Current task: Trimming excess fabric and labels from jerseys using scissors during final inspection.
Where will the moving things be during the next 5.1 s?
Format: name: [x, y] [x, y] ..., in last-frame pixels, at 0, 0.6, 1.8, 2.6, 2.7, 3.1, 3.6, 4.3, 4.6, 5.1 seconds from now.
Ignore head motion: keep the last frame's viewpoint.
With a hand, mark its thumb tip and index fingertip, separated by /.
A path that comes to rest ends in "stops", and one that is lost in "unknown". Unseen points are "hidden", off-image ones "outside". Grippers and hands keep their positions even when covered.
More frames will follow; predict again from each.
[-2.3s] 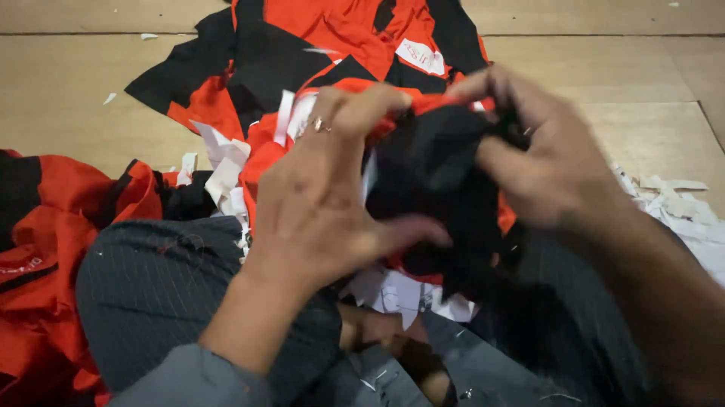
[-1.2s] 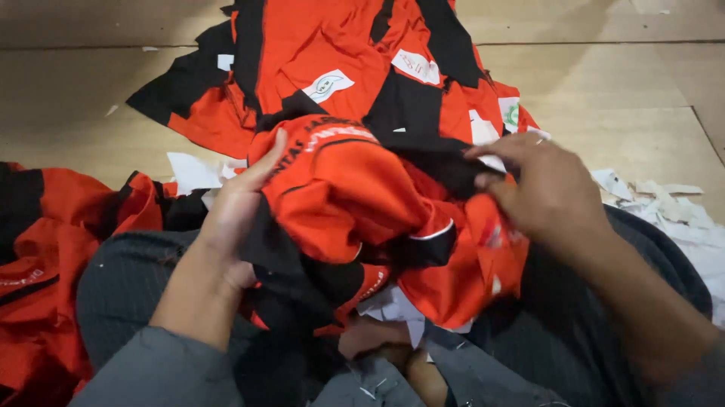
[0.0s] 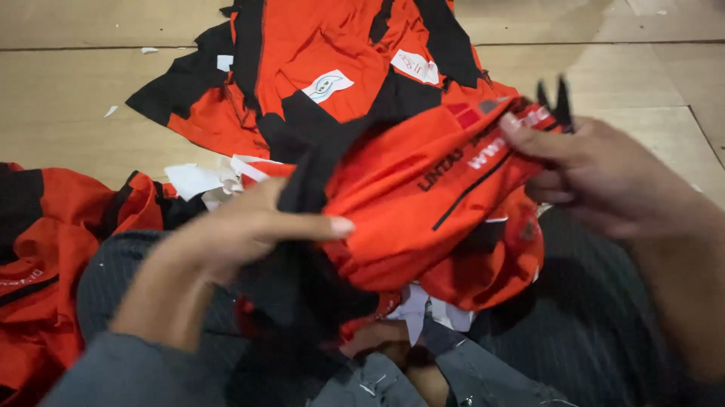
red and black jersey: [397, 215] [427, 177] [404, 196] [422, 190] [422, 186] [427, 189] [407, 199] [406, 193] [404, 185] [408, 193]
black thread snips: [556, 110] [582, 89] [523, 106] [595, 78] [592, 76] [573, 72] [554, 93] [569, 121] [591, 97] [593, 109]
left hand: [349, 230]/[344, 223] [375, 99]/[358, 164] [361, 141]/[349, 125] [346, 157]/[325, 112] [337, 141]/[314, 102] [333, 136]/[354, 109] [344, 161]/[340, 125] [341, 152]/[333, 120] [288, 118]/[288, 92] [301, 135]/[299, 111]
right hand: [504, 128]/[549, 153] [531, 97]/[568, 134] [467, 137]/[484, 133] [531, 85]/[543, 88] [534, 78]/[543, 85] [530, 62]/[560, 111] [488, 122]/[494, 111] [505, 143]/[519, 133] [555, 85]/[556, 115] [557, 95]/[584, 128]

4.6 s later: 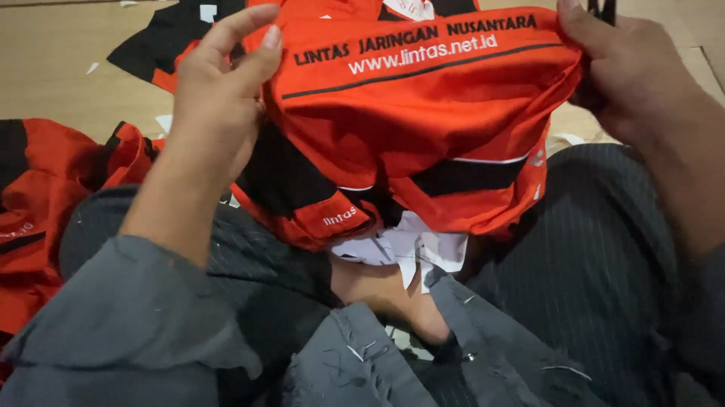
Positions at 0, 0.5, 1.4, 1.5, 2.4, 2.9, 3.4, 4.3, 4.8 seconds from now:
red and black jersey: [402, 119] [405, 124] [416, 136] [421, 136] [434, 157] [419, 151] [414, 135] [405, 123] [417, 120]
black thread snips: [603, 11] [605, 19] [629, 25] [639, 13] [553, 59] [561, 33] [523, 18] [566, 33] [562, 31]
left hand: [274, 35]/[273, 10] [289, 55]/[286, 32] [310, 69]/[303, 61] [322, 85]/[314, 59] [333, 91]/[338, 65] [335, 84]/[349, 61] [355, 68]/[343, 30] [353, 71]/outside [352, 61]/[337, 61]
right hand: [564, 1]/[564, 37] [566, 8]/[595, 43] [551, 54]/[561, 44] [557, 38]/[570, 19] [498, 85]/[498, 70] [509, 54]/[508, 44] [443, 26]/[451, 19] [506, 37]/[518, 19] [582, 83]/[538, 48]

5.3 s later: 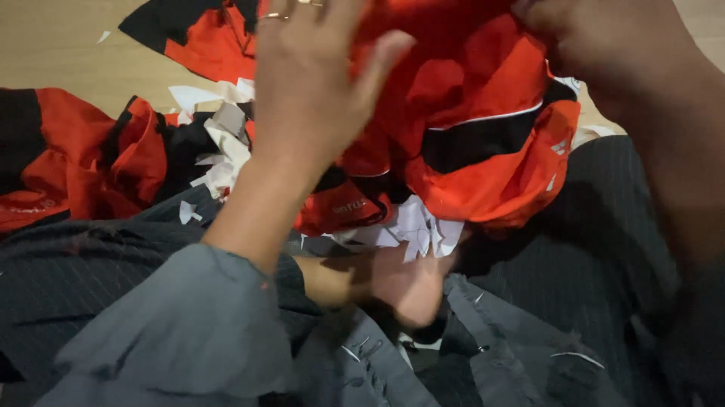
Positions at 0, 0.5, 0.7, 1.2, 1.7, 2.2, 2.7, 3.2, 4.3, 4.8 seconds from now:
red and black jersey: [436, 107] [445, 111] [443, 122] [445, 131] [439, 149] [423, 155] [421, 136] [419, 142] [400, 134] [394, 127]
black thread snips: [608, 12] [603, 10] [604, 49] [605, 44] [590, 54] [625, 65] [661, 51] [657, 68] [657, 53] [512, 50]
left hand: [407, 35]/outside [334, 43]/[378, 18] [372, 61]/[399, 68] [397, 95]/[422, 111] [484, 109]/[442, 62] [435, 75]/[429, 81] [284, 82]/[263, 101] [293, 112]/[292, 116] [251, 51]/[268, 67] [232, 88]/[230, 72]
right hand: [518, 15]/[528, 12] [537, 64]/[556, 20] [597, 36]/[589, 53] [545, 82]/[556, 52] [536, 100]/[551, 68] [547, 111]/[564, 85] [585, 74]/[601, 67] [592, 91]/[602, 87] [566, 64]/[603, 44] [465, 72]/[469, 79]

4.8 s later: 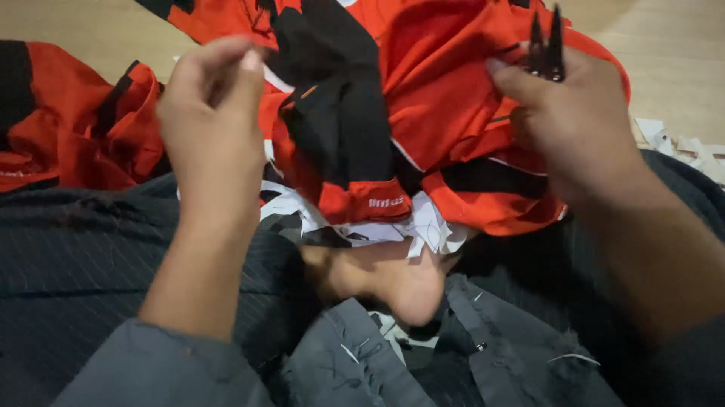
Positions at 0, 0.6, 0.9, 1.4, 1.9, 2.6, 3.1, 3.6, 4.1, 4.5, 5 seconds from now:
red and black jersey: [413, 119] [421, 115] [421, 109] [417, 125] [418, 143] [399, 141] [404, 142] [393, 155] [392, 137] [403, 131] [419, 136]
black thread snips: [546, 49] [623, 25] [624, 26] [620, 72] [600, 44] [460, 111] [572, 63] [509, 49] [537, 39] [575, 40] [613, 41]
left hand: [253, 60]/[251, 43] [298, 63]/[311, 59] [280, 31]/[322, 34] [284, 99]/[171, 59] [406, 121]/[383, 153] [390, 74]/[385, 85] [384, 88]/[397, 94] [397, 116]/[400, 101] [377, 94]/[355, 104] [378, 17]/[424, 45] [392, 77]/[394, 47]
right hand: [494, 68]/[498, 75] [570, 52]/[586, 63] [551, 46]/[566, 34] [548, 89]/[564, 93] [545, 67]/[551, 56] [412, 147]/[398, 117] [503, 87]/[522, 77] [430, 78]/[451, 70] [433, 102]/[458, 66] [457, 104]/[468, 119] [537, 74]/[562, 115]

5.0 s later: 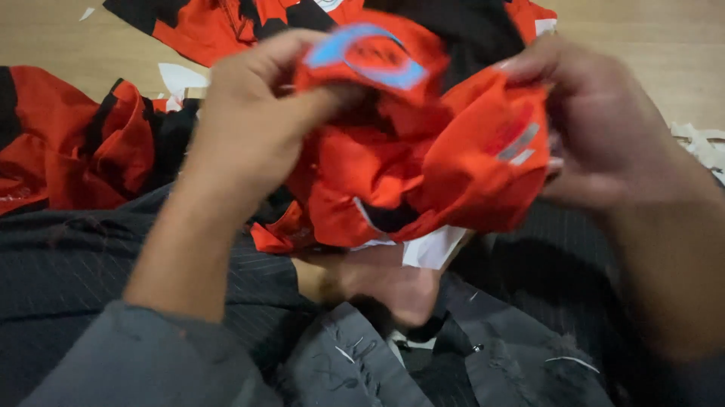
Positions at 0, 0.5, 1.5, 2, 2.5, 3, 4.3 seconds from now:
red and black jersey: [397, 141] [387, 117] [346, 128] [380, 125] [370, 118] [364, 134] [388, 107]
black thread snips: [587, 36] [620, 34] [516, 24] [450, 18] outside [477, 67] hidden
left hand: [364, 84]/[364, 55] [200, 36]/outside outside [308, 31]/[295, 36] [212, 59]/outside outside/[263, 45] [464, 143]/[351, 49]
right hand: [510, 74]/[537, 113] [564, 68]/[583, 70] [314, 35]/[364, 65] [386, 73]/[433, 59] [488, 22]/[555, 28] [396, 87]/[391, 100] outside

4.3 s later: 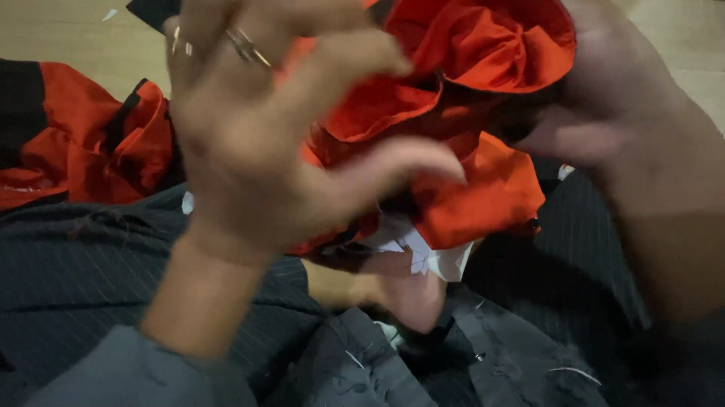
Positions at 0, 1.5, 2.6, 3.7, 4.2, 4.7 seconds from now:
red and black jersey: [413, 119] [405, 154] [414, 138] [418, 150] [400, 141] [401, 147]
black thread snips: hidden [509, 69] outside [522, 30] hidden hidden
left hand: [485, 156]/[386, 64] [369, 88]/[400, 77] [399, 47]/[387, 58] [424, 75]/[412, 72] [396, 80]/[383, 70] [396, 90]/[384, 78]
right hand: outside/[436, 12] [433, 93]/[451, 113] [493, 2]/[494, 43] [441, 72]/[435, 77] unknown

